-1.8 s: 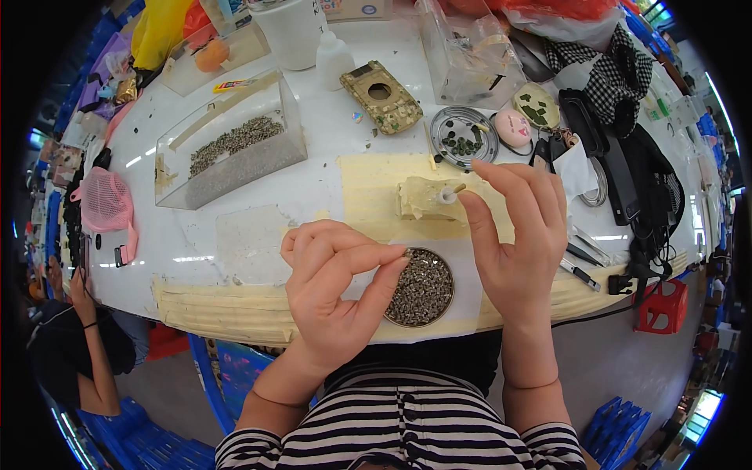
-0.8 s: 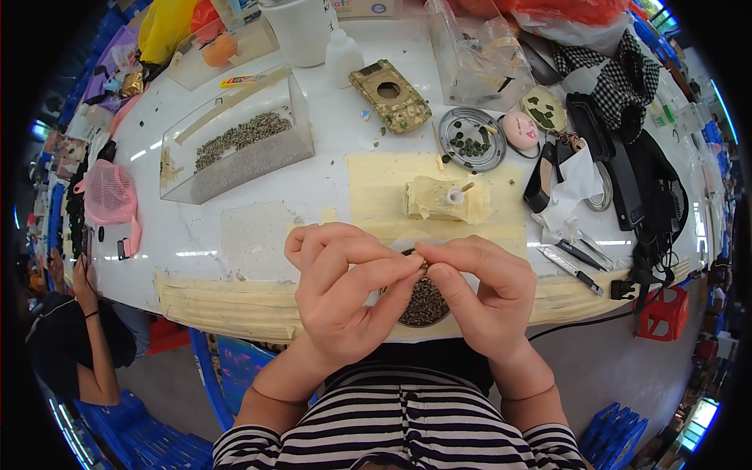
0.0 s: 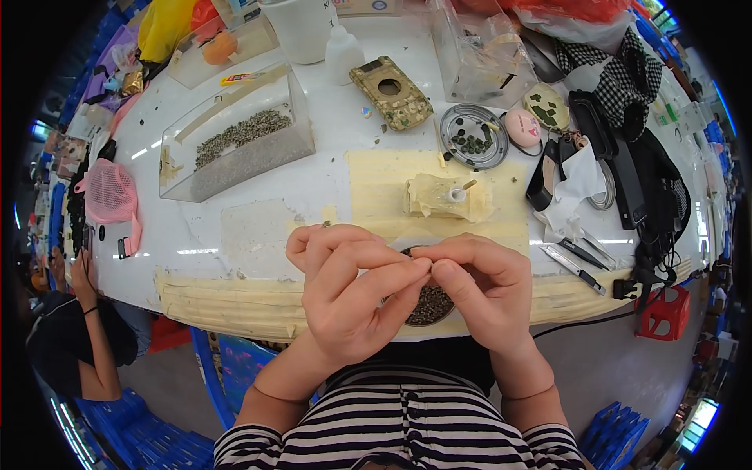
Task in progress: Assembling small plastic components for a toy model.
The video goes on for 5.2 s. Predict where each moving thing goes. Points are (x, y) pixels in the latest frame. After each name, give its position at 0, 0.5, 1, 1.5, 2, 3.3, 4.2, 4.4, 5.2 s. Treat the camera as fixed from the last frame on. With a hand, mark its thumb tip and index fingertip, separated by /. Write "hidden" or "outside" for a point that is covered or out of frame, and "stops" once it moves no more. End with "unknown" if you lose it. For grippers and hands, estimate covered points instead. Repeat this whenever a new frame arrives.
right hand: (425, 274)/(421, 248) (417, 278)/(424, 255) (426, 274)/(431, 254) (426, 274)/(424, 249) (413, 288)/(417, 265) (428, 273)/(427, 253) stops

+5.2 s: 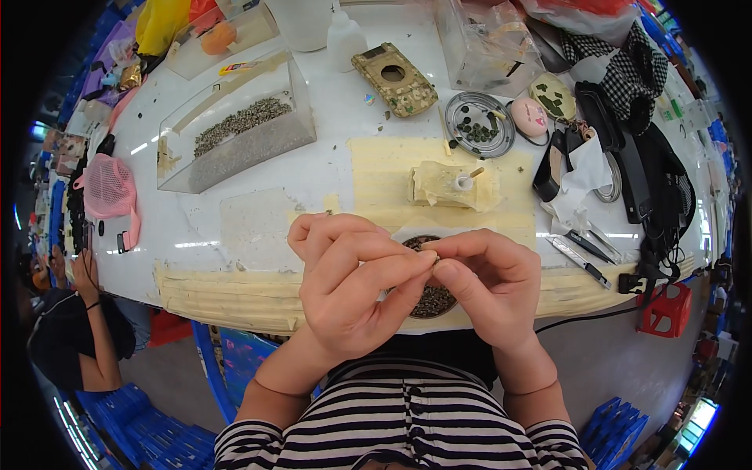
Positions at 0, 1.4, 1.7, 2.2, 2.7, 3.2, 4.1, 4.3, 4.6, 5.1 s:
right hand: (432, 268)/(431, 249) (431, 264)/(443, 253) (439, 258)/(437, 249) (446, 256)/(433, 260) (426, 280)/(432, 255) (432, 272)/(436, 247) (431, 271)/(433, 254) (433, 268)/(443, 254) (434, 266)/(442, 253) (443, 261)/(436, 259)

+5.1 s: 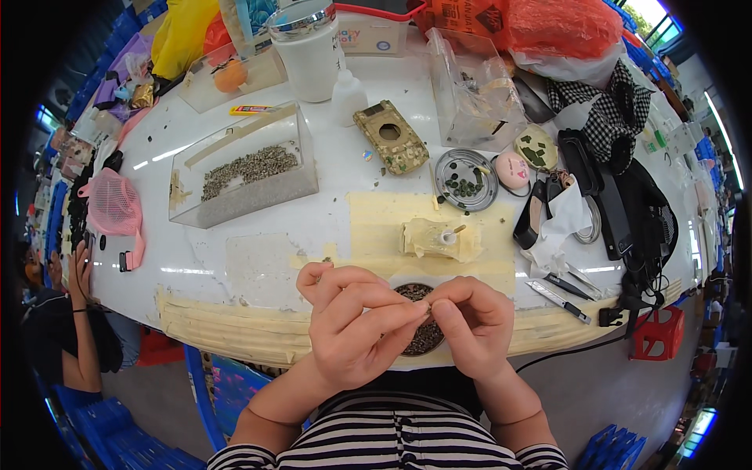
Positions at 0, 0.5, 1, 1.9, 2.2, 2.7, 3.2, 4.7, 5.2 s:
tiny olive plastic model part: (429, 309) (432, 302) (429, 307) (426, 303) (424, 302) (418, 289) (421, 293) (415, 285) (414, 284)
thin glue applicator stick: (457, 230) (457, 230) (457, 230) (457, 230) (457, 230) (457, 230) (457, 230) (462, 256) (489, 251)
left hand: (415, 316)/(422, 308) (416, 311)/(420, 301) (414, 314)/(420, 303) (410, 312)/(413, 303) (411, 311)/(414, 302) (407, 299)/(408, 293) (409, 300)/(410, 294) (401, 295)/(403, 286) (401, 294)/(403, 285)
right hand: (429, 304)/(423, 303) (432, 296)/(439, 296) (427, 300)/(428, 299) (433, 303)/(430, 297) (427, 298)/(426, 293) (430, 300)/(427, 283) (423, 299)/(420, 289) (459, 264)/(469, 263) (486, 244)/(499, 247)

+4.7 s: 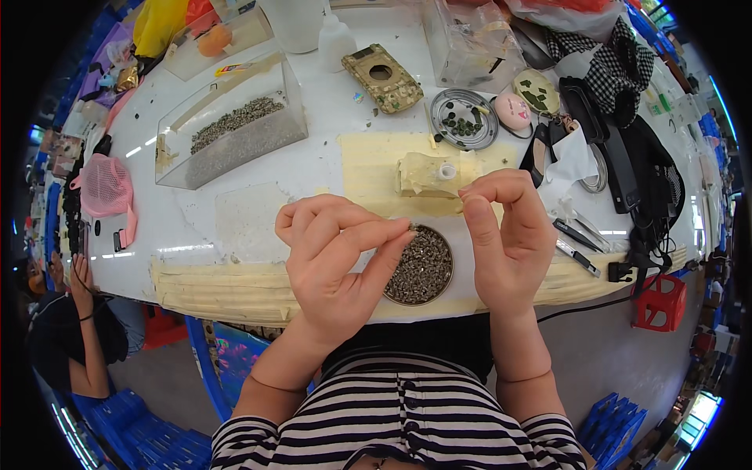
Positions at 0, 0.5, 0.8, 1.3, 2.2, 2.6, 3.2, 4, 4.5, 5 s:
thin glue applicator stick: (463, 193) (492, 185) (480, 180) (460, 171) stops
right hand: (460, 202)/(471, 201) (489, 179)/(503, 182) (470, 163)/(481, 155) (413, 246)/(419, 219) (410, 258)/(414, 228) (416, 258)/(414, 230) (415, 255)/(417, 230) (415, 250)/(420, 227) (415, 253)/(416, 231) (416, 252)/(423, 225)

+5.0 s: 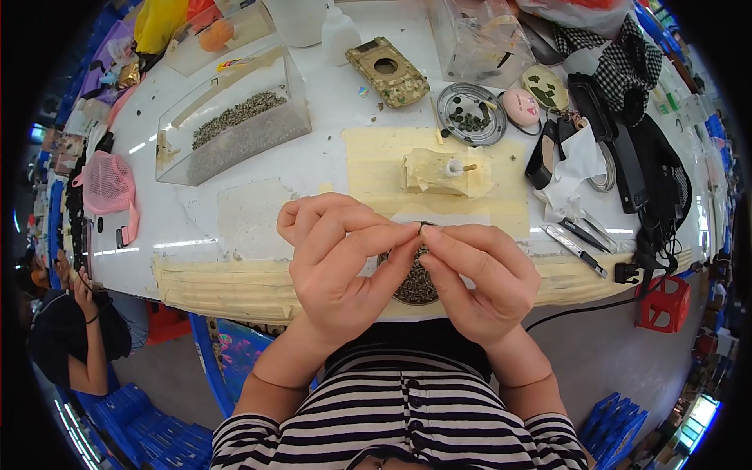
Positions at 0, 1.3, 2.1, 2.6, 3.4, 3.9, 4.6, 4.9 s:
tiny olive plastic model part: (421, 233) (420, 227) (420, 226) (428, 235) (420, 241) (427, 241) (420, 244) (415, 250)
left hand: (408, 239)/(410, 228) (407, 238)/(409, 226) (409, 237)/(410, 227) (414, 243)/(416, 231) (411, 249)/(412, 236) (413, 252)/(416, 242) (408, 252)/(413, 240) (403, 257)/(416, 244)
right hand: (422, 251)/(430, 224) (432, 250)/(430, 224) (428, 250)/(423, 221) (424, 249)/(423, 228) (418, 255)/(430, 228) (424, 248)/(431, 225) (421, 252)/(427, 227) (416, 259)/(420, 239)

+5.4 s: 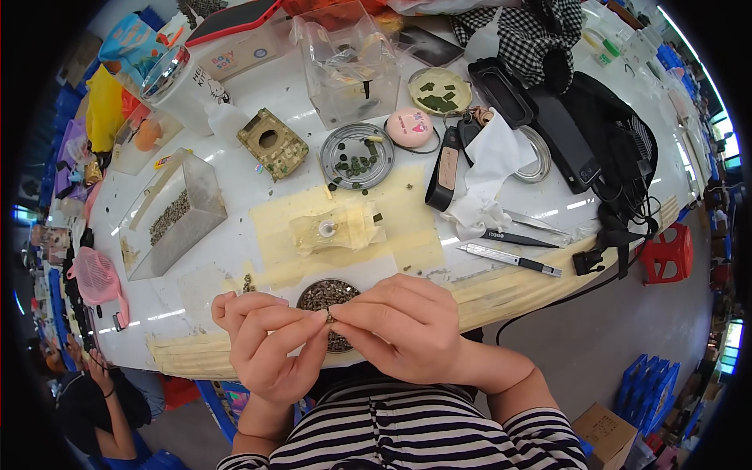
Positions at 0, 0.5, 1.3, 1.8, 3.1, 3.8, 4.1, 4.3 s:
tiny olive plastic model part: (329, 317) (327, 318) (315, 316) stops
clear plastic zip bag: (356, 53) (356, 53) (372, 45) (351, 40) stops
small clear plastic bag: hidden hidden hidden hidden (400, 52) (401, 53) (399, 49) (417, 23)
left hand: (326, 326)/(325, 317) (327, 323)/(319, 318) (313, 319)/(304, 318) (310, 321)/(304, 320) (306, 320)/(304, 316) (312, 318)/(308, 314) stops
right hand: (339, 325)/(339, 311) (376, 312)/(366, 302) (394, 44)/(385, 19) (371, 24)/(388, 19) (406, 63)/(396, 43) (409, 65)/(413, 51) (421, 39)/(419, 33) (434, 15)/(434, 15)

